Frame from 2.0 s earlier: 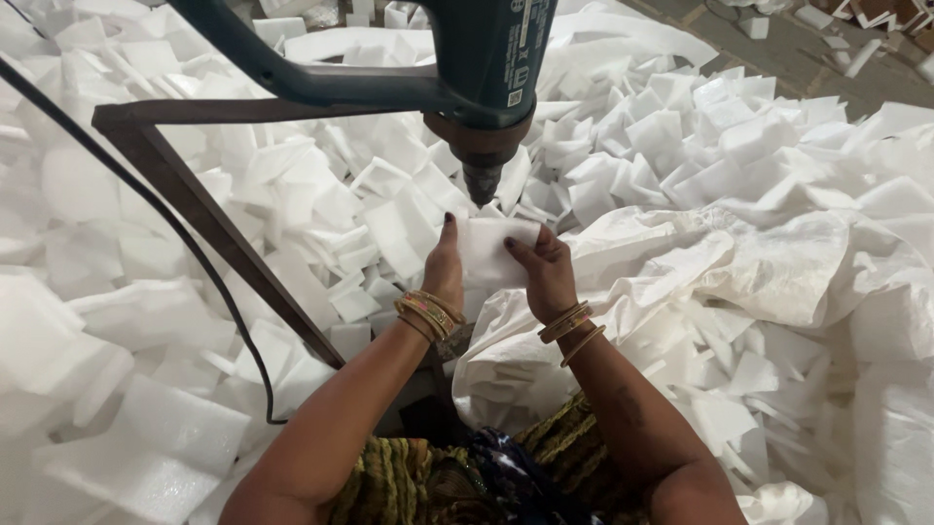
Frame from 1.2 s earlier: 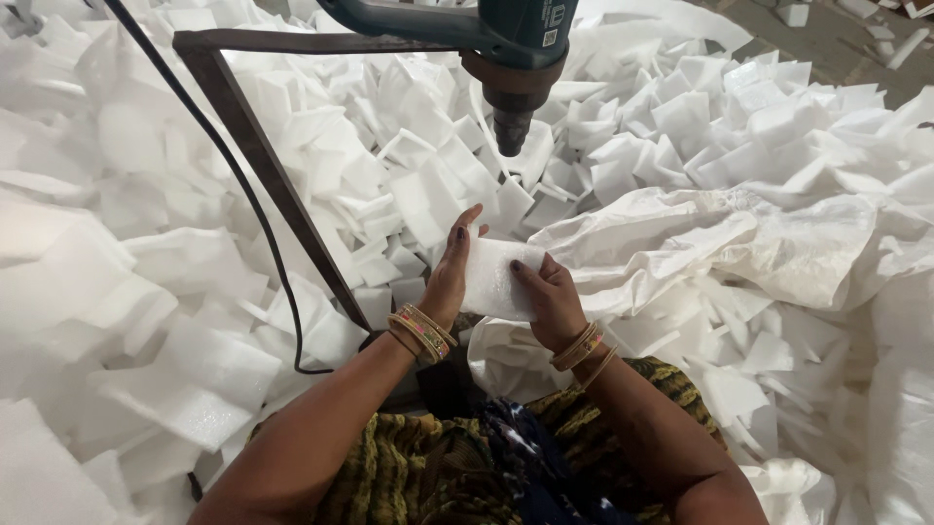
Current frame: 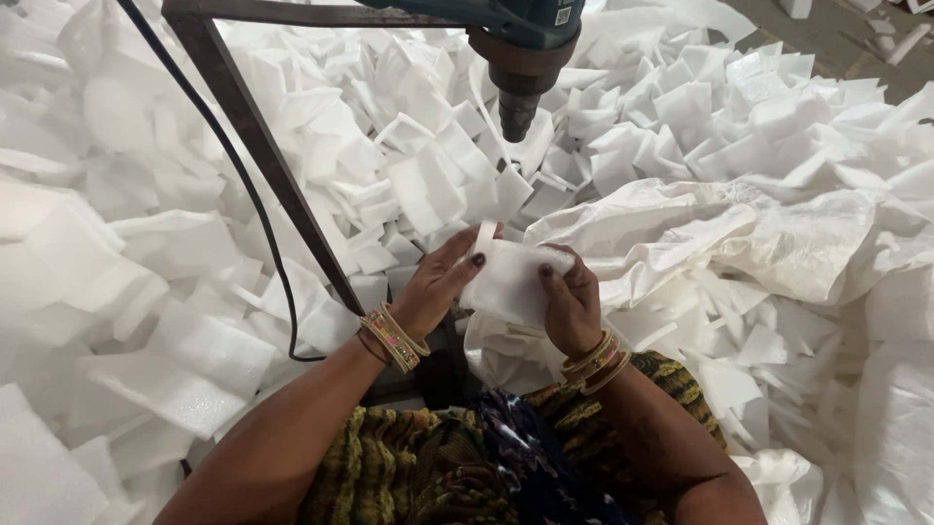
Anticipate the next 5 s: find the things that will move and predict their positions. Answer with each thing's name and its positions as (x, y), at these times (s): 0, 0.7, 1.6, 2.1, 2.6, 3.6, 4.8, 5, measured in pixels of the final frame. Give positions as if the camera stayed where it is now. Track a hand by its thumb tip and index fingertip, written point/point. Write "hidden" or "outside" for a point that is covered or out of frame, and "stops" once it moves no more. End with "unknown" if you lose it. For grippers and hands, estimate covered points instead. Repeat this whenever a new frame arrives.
white foam corner piece: (511, 280) (493, 300) (494, 267) (499, 278) (503, 271) hidden hidden hidden
left hand: (479, 259)/(494, 231) (480, 271)/(491, 252) (480, 263)/(464, 217) (472, 246)/(473, 227) (463, 250)/(472, 243) (349, 327)/(347, 318) (418, 314)/(401, 300) (425, 302)/(407, 293)
right hand: (547, 268)/(537, 249) (520, 280)/(516, 264) (510, 287)/(515, 261) (524, 266)/(524, 246) (530, 272)/(539, 237) (793, 177)/(859, 137) (680, 339)/(681, 337) (694, 305)/(692, 294)

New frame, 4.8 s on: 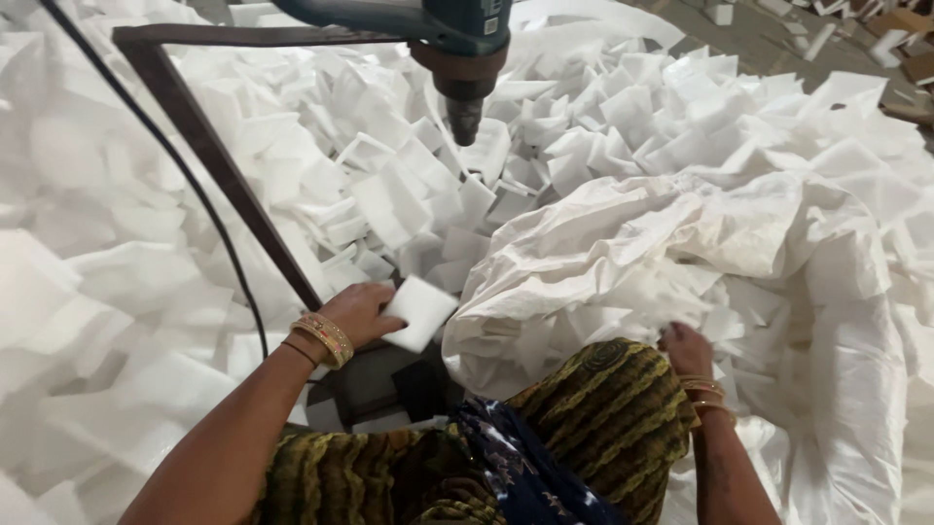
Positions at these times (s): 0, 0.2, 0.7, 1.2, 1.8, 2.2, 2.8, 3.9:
small white foam scrap: hidden (660, 277) (625, 250) hidden hidden hidden hidden hidden
right hand: (659, 327)/(659, 326) (667, 292)/(664, 282) (633, 262)/(625, 250) (828, 251)/(819, 242) (634, 367)/(644, 363) (655, 401)/(658, 404) (632, 375)/(640, 375) (603, 204)/(583, 211)

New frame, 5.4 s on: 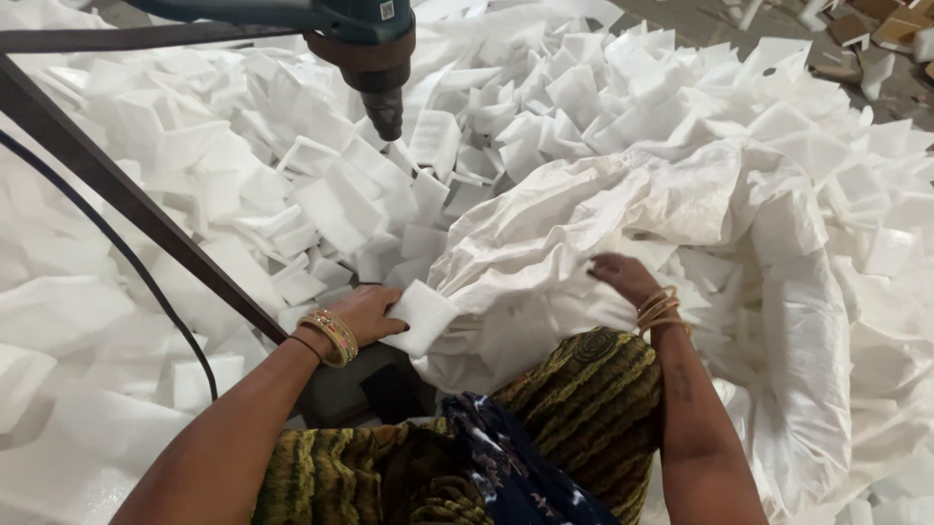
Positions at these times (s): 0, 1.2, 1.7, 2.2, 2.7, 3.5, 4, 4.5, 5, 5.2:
white folded foam piece: (419, 316) (416, 315) (412, 316) (408, 318) (407, 319) (411, 287) (435, 283) (439, 288) stops
flat white foam square: hidden (627, 300) (610, 287) hidden hidden hidden hidden hidden hidden hidden
left hand: (405, 327)/(397, 307) (400, 325)/(386, 310) (396, 327)/(382, 310) (393, 328)/(380, 311) (392, 328)/(377, 316) (395, 300)/(388, 273) (419, 293)/(412, 274) stops
right hand: (586, 271)/(586, 259) (639, 283)/(636, 277) (622, 277)/(628, 268) (590, 311)/(592, 282) (591, 332)/(598, 305) (471, 351)/(453, 313) (532, 323)/(544, 294) (535, 305)/(535, 288) (561, 268)/(560, 252) (577, 257)/(573, 240)

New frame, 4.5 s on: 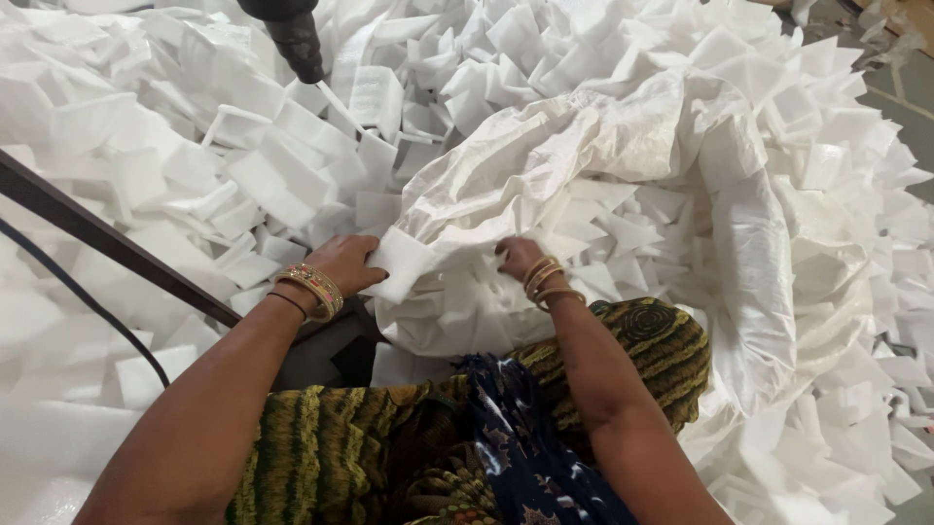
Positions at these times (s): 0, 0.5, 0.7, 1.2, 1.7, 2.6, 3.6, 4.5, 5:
white folded foam piece: (398, 264) (398, 265) (400, 265) (390, 259) (398, 266) (373, 255) (359, 277) (367, 268) (366, 261)
flat white foam square: hidden hidden hidden hidden hidden (432, 228) (397, 249) (401, 235) (403, 230)
left hand: (382, 276)/(374, 255) (383, 275)/(374, 251) (383, 275)/(375, 252) (374, 272)/(365, 248) (380, 276)/(370, 256) (361, 253)/(365, 245) (347, 269)/(350, 249) (357, 261)/(357, 239) (356, 252)/(356, 231)
right hand: (500, 271)/(497, 253) (521, 230)/(518, 214) (536, 217)/(530, 200) (508, 222)/(503, 216) (466, 325)/(465, 325) (443, 246)/(444, 214) (406, 274)/(403, 233) (412, 260)/(407, 220) (408, 254)/(406, 212)

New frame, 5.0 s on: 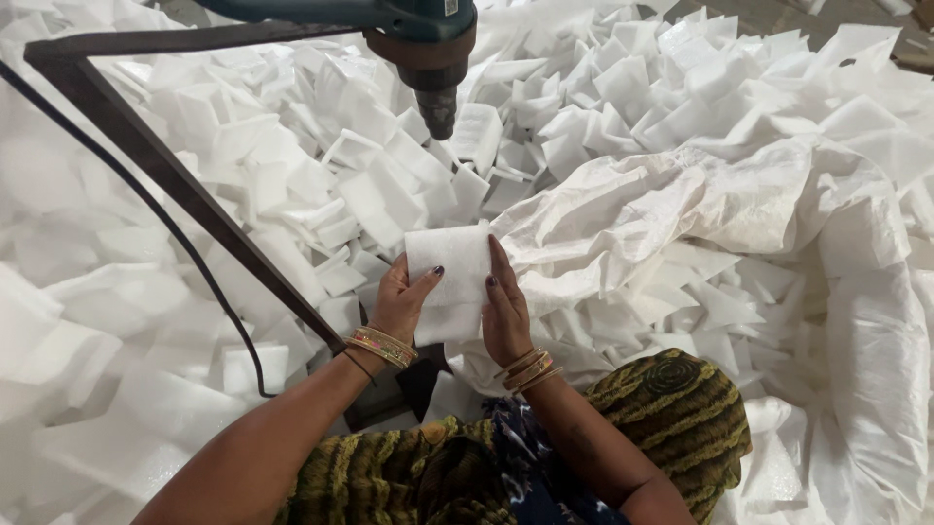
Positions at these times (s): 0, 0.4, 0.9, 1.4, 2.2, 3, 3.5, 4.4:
white folded foam piece: (447, 280) (434, 246) (427, 211) (423, 269) (424, 220) (424, 272) (388, 260) (447, 264)
flat white foam square: (486, 255) (464, 216) (458, 176) (457, 236) (462, 173) (462, 259) hidden hidden
left hand: (439, 270)/(440, 250) (416, 227)/(420, 216) (409, 178)/(412, 172) (415, 253)/(412, 232) (413, 198)/(409, 183) (417, 264)/(415, 244) (355, 260)/(355, 235) (401, 217)/(414, 241)
right hand: (488, 279)/(490, 238) (519, 216)/(461, 194) (516, 168)/(460, 146) (473, 289)/(465, 217) (464, 176)/(462, 163) (479, 256)/(462, 237) (449, 297)/(437, 264) (473, 248)/(464, 236)

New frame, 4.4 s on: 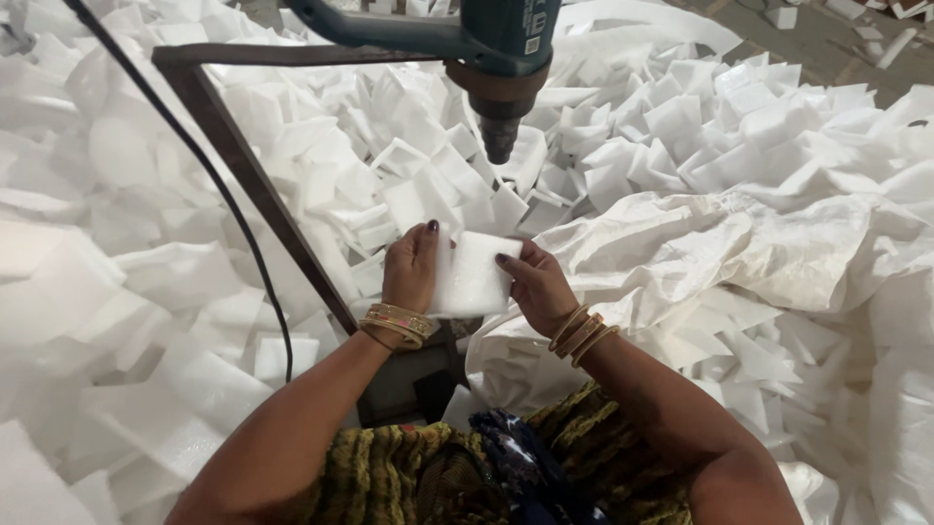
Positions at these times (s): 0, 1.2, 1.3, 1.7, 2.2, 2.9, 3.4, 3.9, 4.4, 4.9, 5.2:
white folded foam piece: (474, 274) (485, 261) (480, 268) (475, 277) (475, 279) (505, 309) hidden hidden hidden hidden hidden
white foam rectangle: hidden hidden hidden hidden hidden hidden (450, 418) (446, 394) (442, 366) (436, 331) (449, 335)
flat white foam square: hidden hidden hidden hidden hidden hidden hidden hidden hidden (670, 322) (640, 265)
left hand: (434, 225)/(444, 248) (437, 218)/(447, 213) (431, 225)/(441, 211) (425, 238)/(428, 219) (440, 258)/(438, 241) (469, 300)/(465, 242) (417, 338)/(420, 321) (451, 452)/(470, 397) (438, 405)/(435, 401) (423, 294)/(439, 289) (428, 298)/(454, 294)
right hand: (501, 260)/(494, 248) (499, 247)/(497, 239) (495, 253)/(494, 243) (493, 262)/(486, 252) (498, 303)/(491, 281) (541, 280)/(536, 264) (834, 209)/(816, 208) (652, 330)/(666, 324) (640, 381)/(653, 345) (668, 328)/(684, 327) (650, 285)/(643, 257)

